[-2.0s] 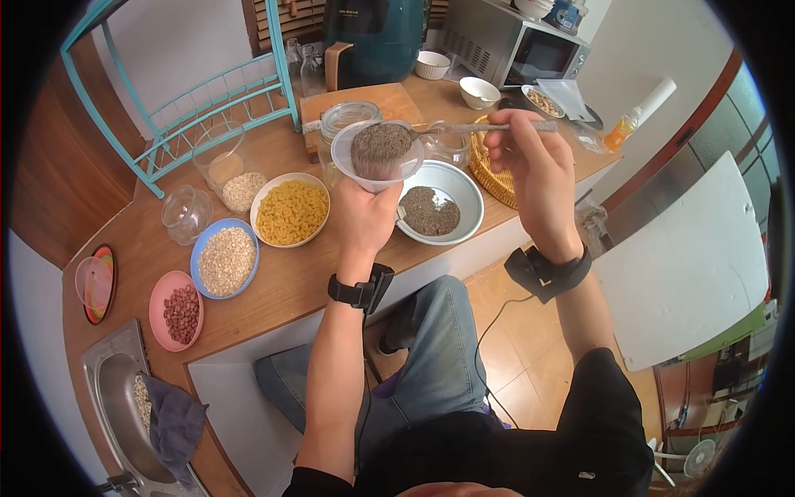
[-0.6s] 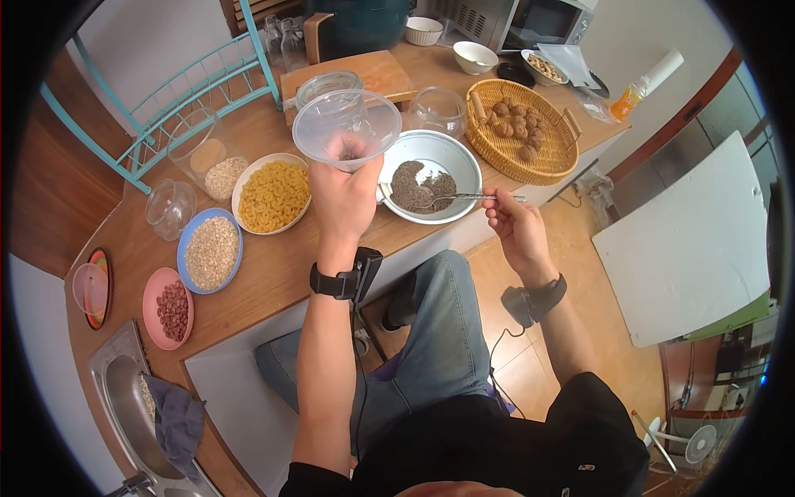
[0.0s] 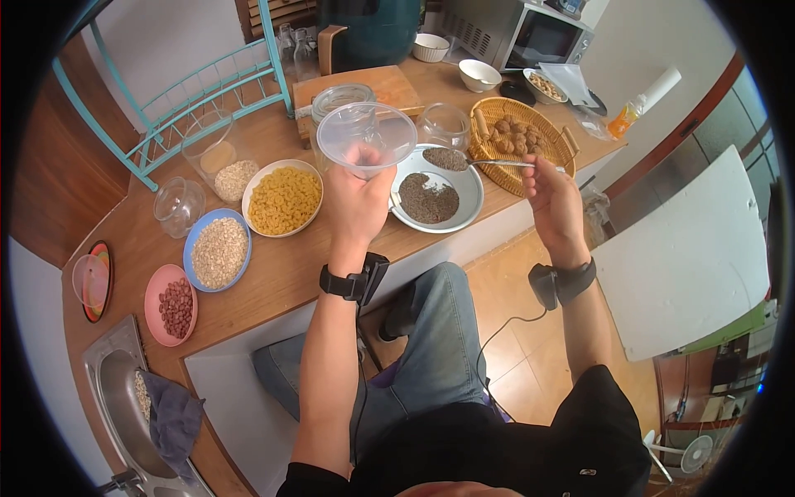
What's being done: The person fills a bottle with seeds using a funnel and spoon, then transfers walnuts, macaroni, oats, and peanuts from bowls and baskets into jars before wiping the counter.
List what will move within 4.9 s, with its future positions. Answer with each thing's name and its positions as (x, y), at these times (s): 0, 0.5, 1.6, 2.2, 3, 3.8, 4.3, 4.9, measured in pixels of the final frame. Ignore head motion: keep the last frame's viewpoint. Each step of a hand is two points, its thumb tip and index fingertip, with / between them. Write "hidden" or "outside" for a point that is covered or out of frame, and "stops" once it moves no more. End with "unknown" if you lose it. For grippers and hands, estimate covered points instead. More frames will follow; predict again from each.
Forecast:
metal spoon: (487, 162) (486, 110) (481, 178) (464, 209) (494, 132) (486, 117) (485, 190) (464, 211)
right hand: (544, 159)/(526, 158) (565, 108)/(541, 106) (517, 190)/(504, 184) (506, 201)/(489, 204) (556, 128)/(537, 127) (555, 155)/(536, 136) (523, 196)/(510, 194) (506, 205)/(489, 208)

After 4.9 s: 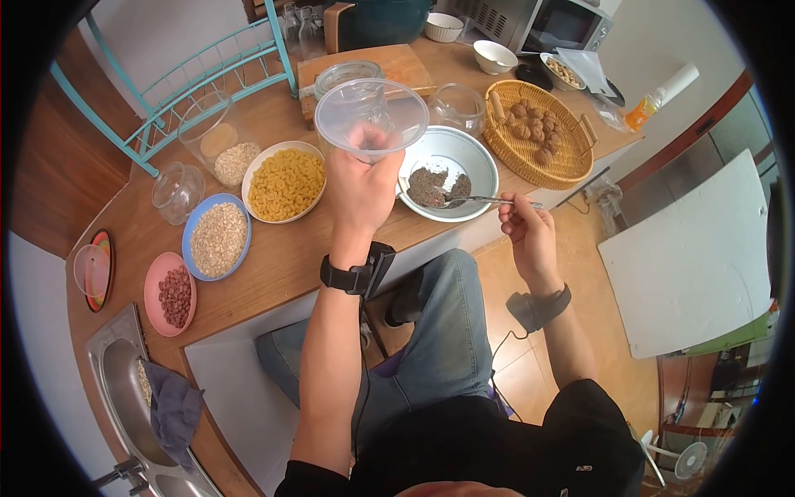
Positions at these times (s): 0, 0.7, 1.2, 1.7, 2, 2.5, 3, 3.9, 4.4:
metal spoon: (477, 199) (513, 114) (464, 84) (512, 134) (490, 169) (469, 198) (502, 158) (483, 80) (505, 158)
right hand: (522, 195)/(504, 197) (586, 121)/(564, 117) (550, 79)/(511, 79) (559, 149)/(540, 138) (530, 181)/(513, 175) (519, 196)/(501, 197) (559, 161)/(541, 158) (575, 111)/(537, 95) (542, 161)/(526, 160)

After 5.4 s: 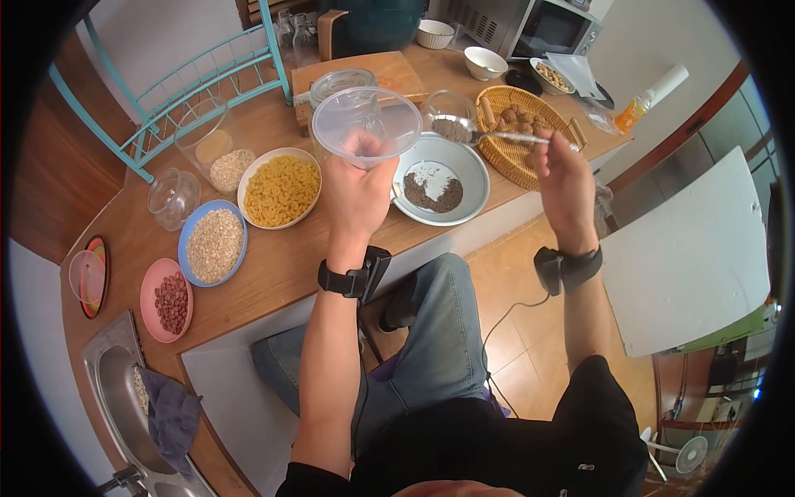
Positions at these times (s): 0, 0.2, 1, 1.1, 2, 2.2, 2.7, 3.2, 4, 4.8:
clear plastic funnel: (366, 124) (367, 125) (368, 125) (368, 125) (368, 124) (368, 124) (368, 124) (368, 124) (368, 121) (383, 105)
metal spoon: (494, 135) (498, 90) (509, 140) (504, 155) (489, 159) (507, 119) (469, 110) (503, 159) (467, 182) (526, 78)
pale blue-white seed bowl: (441, 180) (441, 180) (441, 180) (441, 180) (441, 180) (441, 180) (441, 180) (441, 180) (441, 180) (508, 69)
left hand: (395, 148)/(385, 158) (395, 147)/(385, 160) (394, 149)/(386, 156) (394, 150)/(384, 154) (393, 149)/(383, 154) (394, 150)/(382, 157) (393, 148)/(385, 153) (394, 149)/(384, 157) (395, 146)/(386, 155) (249, 74)/(247, 47)
right hand: (561, 137)/(541, 133) (576, 91)/(549, 88) (559, 141)/(539, 138) (542, 159)/(526, 159) (546, 158)/(528, 157) (576, 128)/(554, 122) (550, 126)/(511, 110) (547, 164)/(528, 159) (483, 188)/(472, 192) (560, 95)/(538, 99)

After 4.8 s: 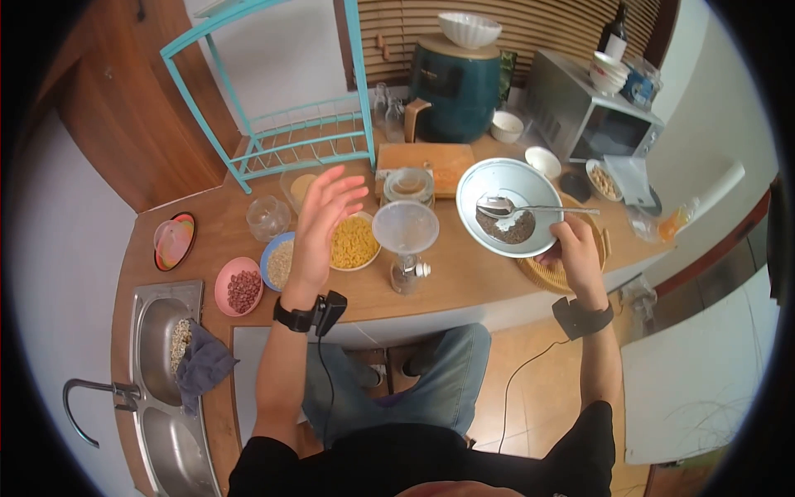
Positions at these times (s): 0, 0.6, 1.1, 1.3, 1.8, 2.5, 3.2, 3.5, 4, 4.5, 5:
metal spoon: (534, 207) (431, 143) (437, 153) (444, 161) (447, 185) (458, 200) (496, 214) (528, 195) (532, 276) (507, 270) (502, 275)
pale blue-white seed bowl: (509, 207) (400, 147) (381, 162) (379, 166) (375, 173) (388, 171) (382, 157) (454, 172) (516, 276) (486, 269) (483, 272)
left hand: (340, 198)/(342, 167) (335, 133)/(364, 131) (323, 150)/(343, 149) (323, 150)/(340, 146) (324, 158)/(333, 145) (348, 167)/(346, 132) (323, 157)/(320, 137) (402, 182)/(394, 163) (483, 279)/(488, 271) (465, 281)/(461, 272) (443, 306)/(439, 283)
right hand: (557, 225)/(541, 225) (467, 140)/(452, 154) (482, 135)/(464, 144) (491, 167)/(474, 162) (493, 201)/(477, 193) (499, 224)/(488, 216) (557, 245)/(543, 229) (594, 209)/(573, 202) (568, 264)/(557, 255) (536, 265)/(529, 268) (523, 271)/(516, 264)

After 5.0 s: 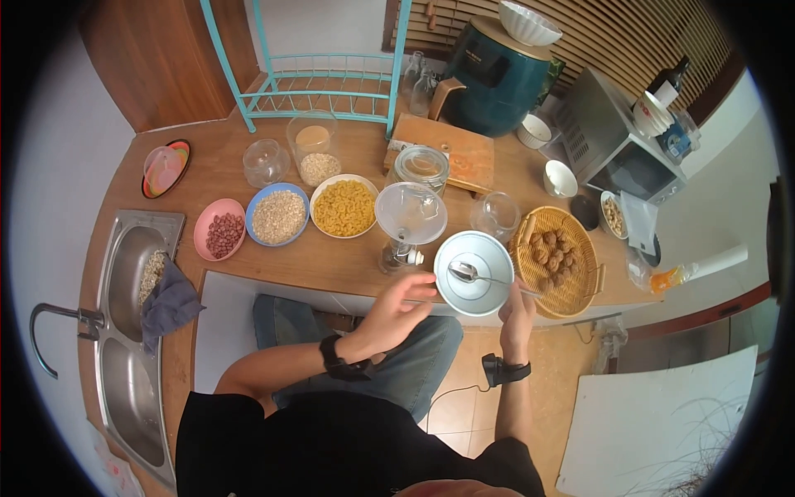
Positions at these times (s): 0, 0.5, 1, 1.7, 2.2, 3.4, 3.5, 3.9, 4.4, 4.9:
clear plastic funnel: (410, 214) (416, 216) (420, 216) (397, 221) (393, 222) (105, 184) (114, 179) (140, 178) (153, 174) (153, 174)
left hand: (428, 304)/(430, 278) (419, 252)/(418, 189) (421, 243)/(422, 182) (411, 249)/(403, 192) (409, 259)/(390, 187) (106, 179)/(94, 187) (118, 177)/(104, 180) (149, 174)/(138, 173) (150, 150)/(138, 135) (419, 262)/(424, 223)
right hand: (516, 285)/(510, 275) (515, 305)/(518, 311) (415, 249)/(464, 185) (395, 244)/(436, 188) (403, 248)/(446, 202) (439, 289)/(467, 265) (435, 291)/(465, 269) (404, 271)/(434, 248) (410, 269)/(433, 247) (418, 258)/(431, 241)

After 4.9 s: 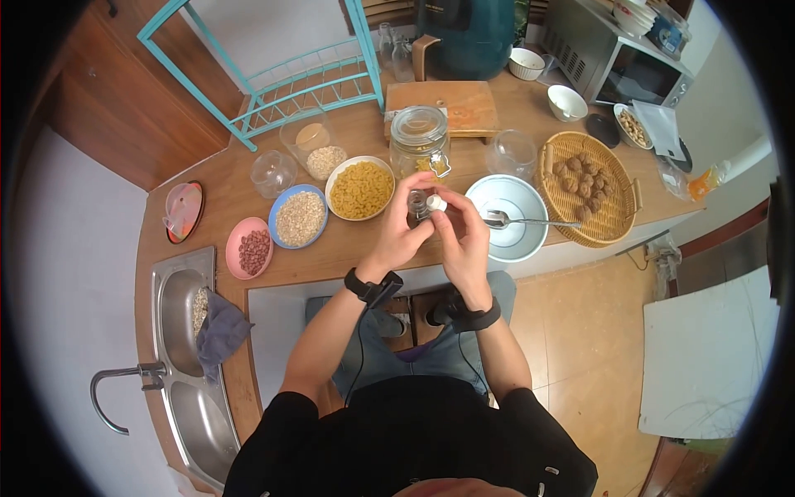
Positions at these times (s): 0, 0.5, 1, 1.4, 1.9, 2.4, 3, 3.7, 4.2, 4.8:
swing-top glass bottle: (420, 207) (419, 209) (420, 224) (423, 221) (421, 220) (419, 221) (412, 246) (410, 235) (291, 175) (280, 110)
left hand: (439, 220)/(433, 179) (441, 203)/(426, 179) (405, 184)/(432, 189) (415, 187)/(443, 191) (416, 192)/(452, 189) (416, 196)/(456, 194) (411, 192)/(422, 168) (399, 260)/(409, 214) (306, 217)/(285, 185) (287, 105)/(277, 99)
right hand: (436, 215)/(444, 195) (420, 208)/(423, 191) (420, 208)/(417, 196) (431, 216)/(423, 193) (428, 225)/(426, 198) (425, 228)/(428, 206) (389, 196)/(386, 171) (378, 199)/(372, 202) (347, 216)/(348, 196) (389, 217)/(391, 218)

